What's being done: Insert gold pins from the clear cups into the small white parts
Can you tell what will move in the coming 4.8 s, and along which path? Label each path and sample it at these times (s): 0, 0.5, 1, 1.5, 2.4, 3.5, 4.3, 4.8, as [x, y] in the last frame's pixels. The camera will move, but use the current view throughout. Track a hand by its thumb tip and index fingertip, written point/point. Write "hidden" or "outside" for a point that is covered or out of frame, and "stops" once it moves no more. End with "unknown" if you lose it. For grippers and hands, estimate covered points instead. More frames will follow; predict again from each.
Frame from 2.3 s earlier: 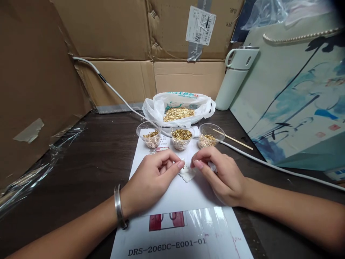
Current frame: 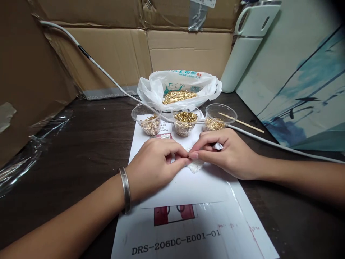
small folded white paper scrap: [218, 146] [217, 145] [217, 145] [218, 148] hidden [198, 155] stops
left hand: [190, 159]/[191, 161] [191, 159]/[191, 161] [190, 160]/[190, 162] [190, 161]/[188, 165] [192, 161]/[190, 167] [192, 160]/[190, 167] [191, 160]/[189, 166] [189, 160]/[187, 168]
right hand: [194, 157]/[192, 159] [193, 154]/[193, 156] [193, 156]/[193, 158] [192, 156]/[191, 158] [199, 139]/[188, 133] [195, 152]/[205, 164] [193, 153]/[202, 161] [192, 157]/[201, 164]

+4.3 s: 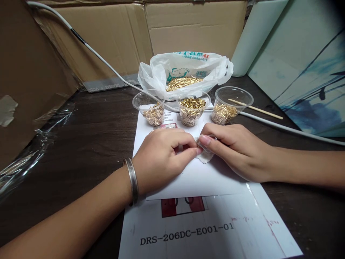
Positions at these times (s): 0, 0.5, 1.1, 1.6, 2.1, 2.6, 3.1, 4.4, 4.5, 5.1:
left hand: [199, 149]/[197, 156] [197, 150]/[194, 158] [198, 151]/[197, 155] [198, 149]/[198, 155] [198, 149]/[198, 150] [196, 150]/[197, 150] [195, 148]/[200, 150] [191, 150]/[198, 152] [191, 149]/[197, 152] [194, 151]/[196, 154]
right hand: [202, 141]/[212, 151] [201, 146]/[210, 153] [202, 147]/[210, 155] [201, 145]/[208, 154] [200, 147]/[208, 155] [200, 148]/[207, 155] [199, 147]/[208, 155] [199, 150]/[208, 157] [198, 151]/[208, 158] [201, 144]/[211, 152]

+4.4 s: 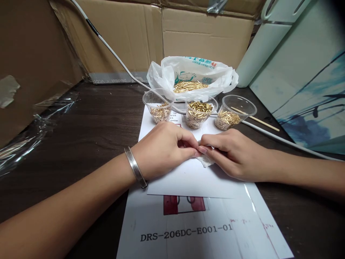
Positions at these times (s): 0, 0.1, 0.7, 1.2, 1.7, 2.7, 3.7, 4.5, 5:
small folded white paper scrap: [209, 147] [209, 147] [216, 141] [213, 144] hidden hidden hidden hidden hidden
left hand: [196, 151]/[202, 153] [196, 150]/[201, 153] [199, 152]/[200, 155] [199, 152]/[200, 153] [202, 150]/[202, 152] [207, 151]/[205, 154] [210, 151]/[204, 153] [198, 149]/[191, 151] [199, 150]/[195, 155]
right hand: [204, 151]/[212, 159] [203, 153]/[211, 160] [207, 145]/[215, 154] [203, 147]/[210, 155] [203, 149]/[212, 155] [251, 116]/[227, 111] [232, 107]/[236, 104] [208, 129]/[204, 129] [207, 123]/[206, 127]

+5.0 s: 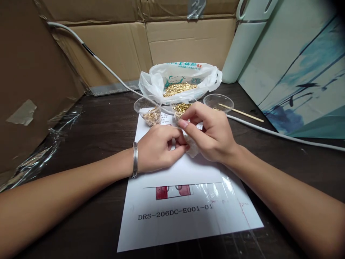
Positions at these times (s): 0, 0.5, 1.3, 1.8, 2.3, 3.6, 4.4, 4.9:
small folded white paper scrap: hidden hidden hidden [206, 129] [205, 130] hidden [198, 133] [196, 130]
right hand: [184, 123]/[184, 126] [181, 124]/[183, 128] [185, 141]/[183, 143] [187, 140]/[188, 143] [190, 142]/[190, 144] [189, 133]/[185, 135] [195, 139]/[190, 142] [190, 136]/[191, 135]

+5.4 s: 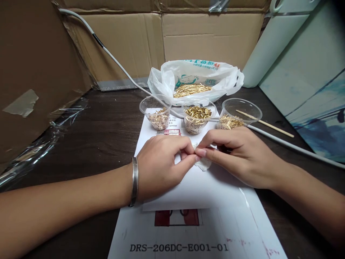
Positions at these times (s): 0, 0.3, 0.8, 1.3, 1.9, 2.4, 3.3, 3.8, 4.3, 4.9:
small folded white paper scrap: [213, 145] [213, 145] [211, 146] [210, 146] [215, 136] [208, 143] [207, 147] [205, 148] [205, 149] [206, 151]
right hand: [200, 155]/[202, 159] [199, 153]/[203, 157] [199, 152]/[202, 158] [203, 152]/[203, 158] [205, 141]/[213, 153] [200, 147]/[214, 157] [205, 154]/[217, 162] [205, 155]/[218, 163] [205, 156]/[218, 163] [202, 158]/[218, 168]

